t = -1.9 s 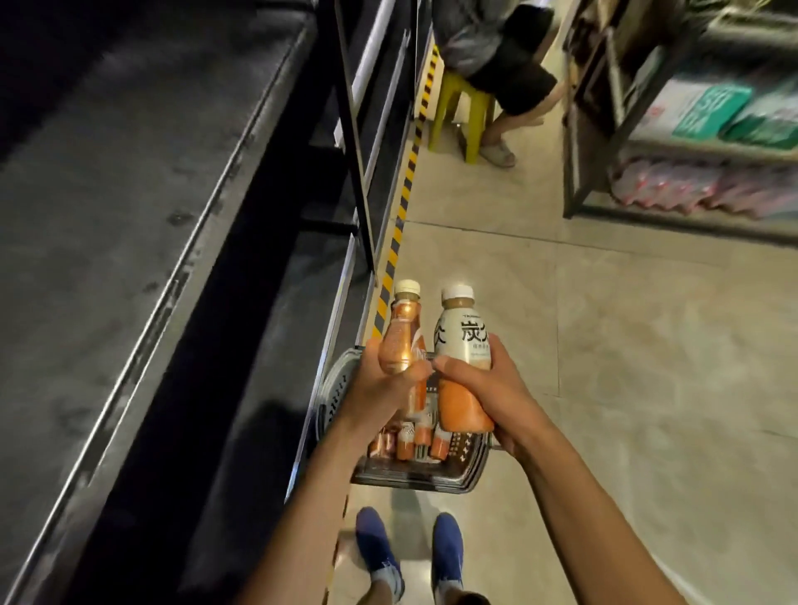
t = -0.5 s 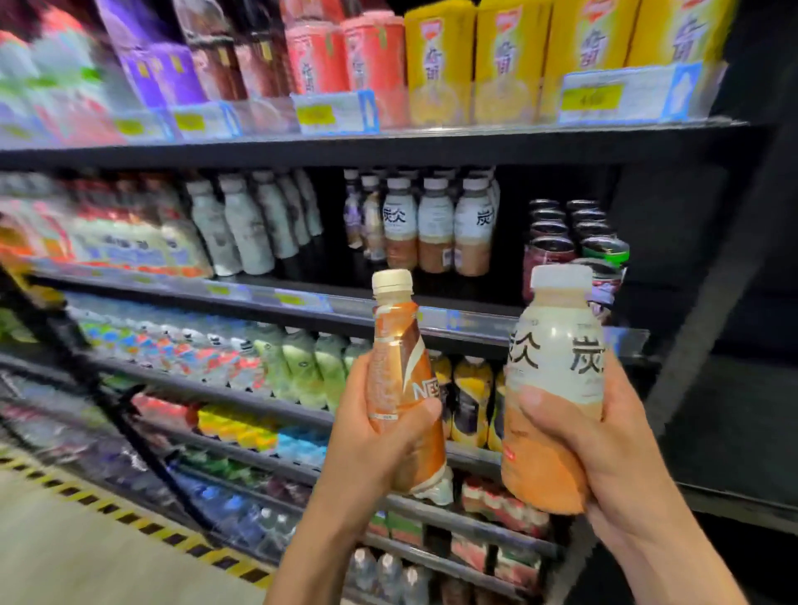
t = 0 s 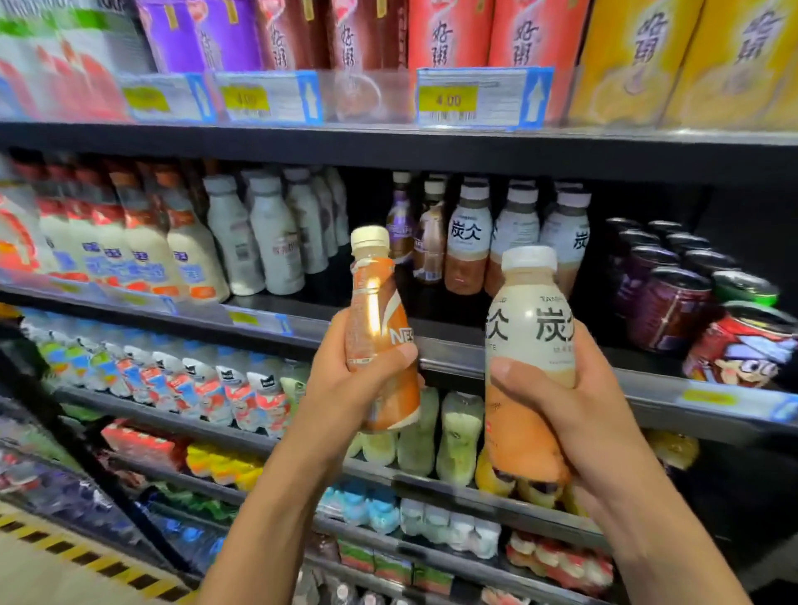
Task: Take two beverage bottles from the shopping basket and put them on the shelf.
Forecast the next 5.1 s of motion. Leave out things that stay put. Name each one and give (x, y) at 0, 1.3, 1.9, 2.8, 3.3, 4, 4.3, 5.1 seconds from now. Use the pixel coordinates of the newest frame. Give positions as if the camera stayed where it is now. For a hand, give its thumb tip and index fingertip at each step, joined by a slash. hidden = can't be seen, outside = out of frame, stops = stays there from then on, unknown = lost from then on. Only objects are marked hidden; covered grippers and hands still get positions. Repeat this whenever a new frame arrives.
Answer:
brown Nescafe coffee bottle: (380, 331) (393, 227) stops
white and orange Tanbing bottle: (529, 364) (464, 254) stops
left hand: (420, 354)/(399, 320) (407, 249)/(383, 222) (413, 246)/(385, 218) (400, 251)/(398, 263) (609, 477)/(609, 474) outside outside outside
right hand: (489, 373)/(515, 312) (432, 264)/(481, 235) (432, 264)/(482, 236) (463, 273)/(491, 289) (703, 539)/(728, 583) outside outside outside

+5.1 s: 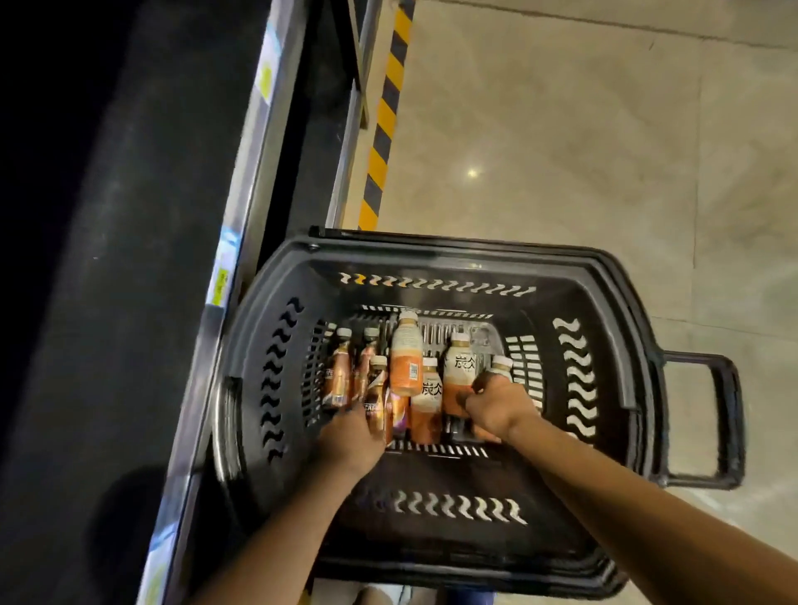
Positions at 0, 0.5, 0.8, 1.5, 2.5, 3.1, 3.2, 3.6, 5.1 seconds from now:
left hand: (384, 424)/(369, 417) (408, 401)/(360, 377) (396, 406)/(362, 376) unknown
right hand: (463, 397)/(471, 400) (436, 353)/(458, 370) (436, 366)/(470, 364) unknown

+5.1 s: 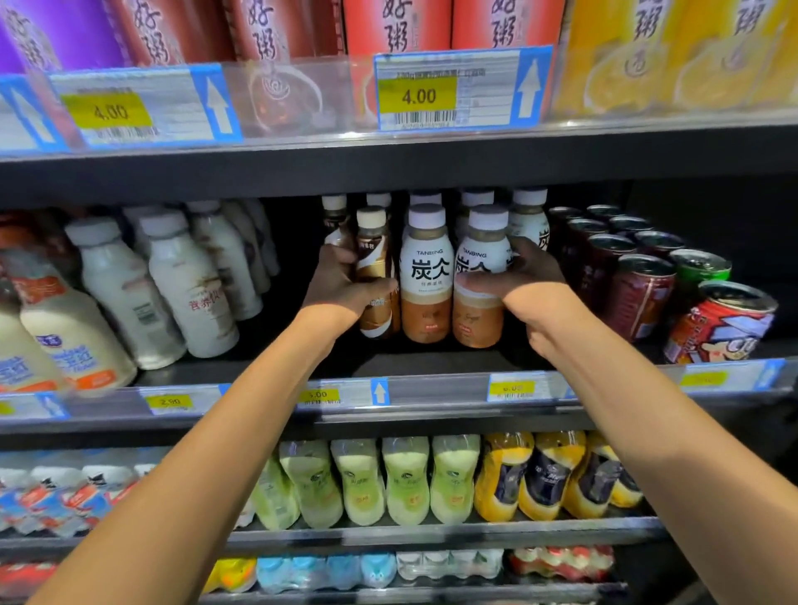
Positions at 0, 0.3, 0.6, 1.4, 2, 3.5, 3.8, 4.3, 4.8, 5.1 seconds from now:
left hand: (402, 284)/(362, 266) (394, 278)/(367, 254) (390, 278)/(359, 267) (491, 341)/(478, 351) outside outside outside outside outside outside
right hand: (452, 280)/(474, 249) (451, 269)/(478, 246) (449, 273)/(481, 250) (564, 340)/(572, 350) outside outside outside outside outside outside

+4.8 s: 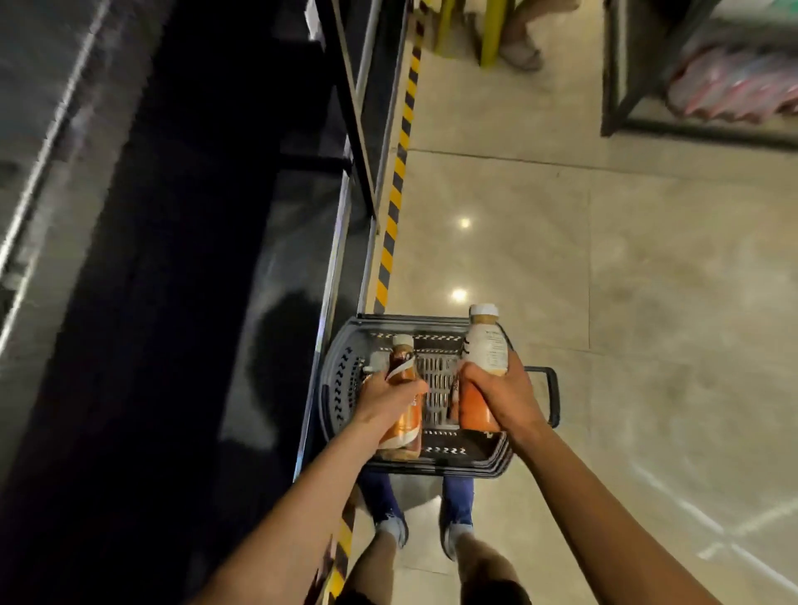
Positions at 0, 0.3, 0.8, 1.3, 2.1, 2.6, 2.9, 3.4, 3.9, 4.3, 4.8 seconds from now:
brown Nescafe coffee bottle: (400, 397) (343, 507) hidden hidden hidden hidden hidden hidden hidden hidden hidden
white and orange Tanbing bottle: (483, 369) (566, 404) hidden hidden hidden hidden hidden hidden hidden hidden hidden
left hand: (428, 386)/(419, 384) (402, 424)/(389, 417) unknown
right hand: (459, 370)/(475, 357) (477, 386)/(518, 334) unknown

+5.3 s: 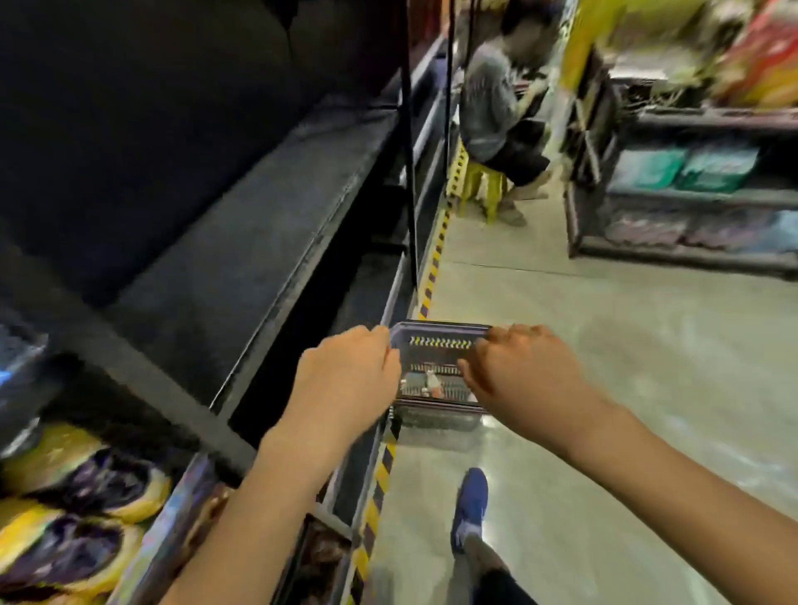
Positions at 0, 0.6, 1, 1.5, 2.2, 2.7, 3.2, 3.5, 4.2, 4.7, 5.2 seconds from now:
brown Nescafe coffee bottle: hidden (407, 382) (407, 382) (407, 382) (416, 392) (436, 322) (442, 197) (434, 160) (328, 182) outside hidden
white and orange Tanbing bottle: hidden (474, 391) (474, 391) (470, 385) (473, 397) (472, 325) (482, 210) (476, 168) (369, 160) (95, 366) hidden
left hand: (398, 340)/(387, 350) (448, 302)/(449, 308) (438, 346)/(434, 351) (422, 390)/(415, 381) (424, 397)/(411, 393) (446, 323)/(437, 325) (459, 193)/(449, 203) (451, 158)/(438, 163) (354, 164)/(325, 179) outside unknown
right hand: (468, 363)/(495, 376) (493, 303)/(496, 302) (479, 353)/(478, 350) (460, 389)/(470, 391) (463, 393)/(475, 396) (461, 316)/(473, 325) (467, 199)/(475, 211) (459, 157)/(468, 165) (341, 160)/(342, 152) outside unknown

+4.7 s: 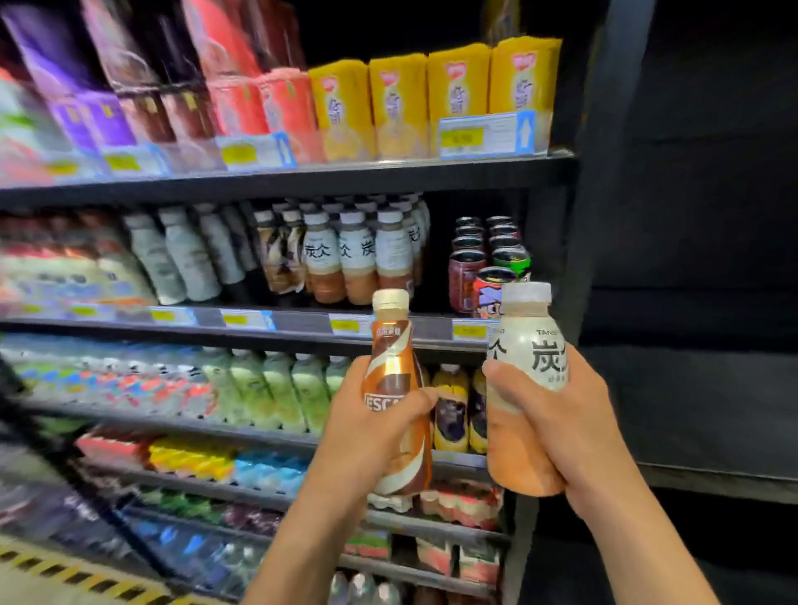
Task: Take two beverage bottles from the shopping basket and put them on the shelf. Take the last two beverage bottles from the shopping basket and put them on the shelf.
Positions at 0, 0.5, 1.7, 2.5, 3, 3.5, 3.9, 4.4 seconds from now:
brown Nescafe coffee bottle: (395, 393) (235, 336) (250, 264) (250, 262) (209, 248) hidden hidden hidden
white and orange Tanbing bottle: (526, 389) (340, 346) (355, 264) (351, 271) (348, 281) (348, 281) hidden hidden
left hand: (441, 394)/(413, 376) (269, 327)/(254, 320) (263, 264)/(256, 266) (269, 264)/(252, 255) (239, 266)/(244, 254) (465, 471)/(464, 473) outside outside
right hand: (486, 369)/(504, 350) (295, 329)/(322, 314) (330, 262)/(343, 263) (315, 269)/(353, 265) (339, 287)/(359, 277) (500, 537)/(512, 593) outside outside

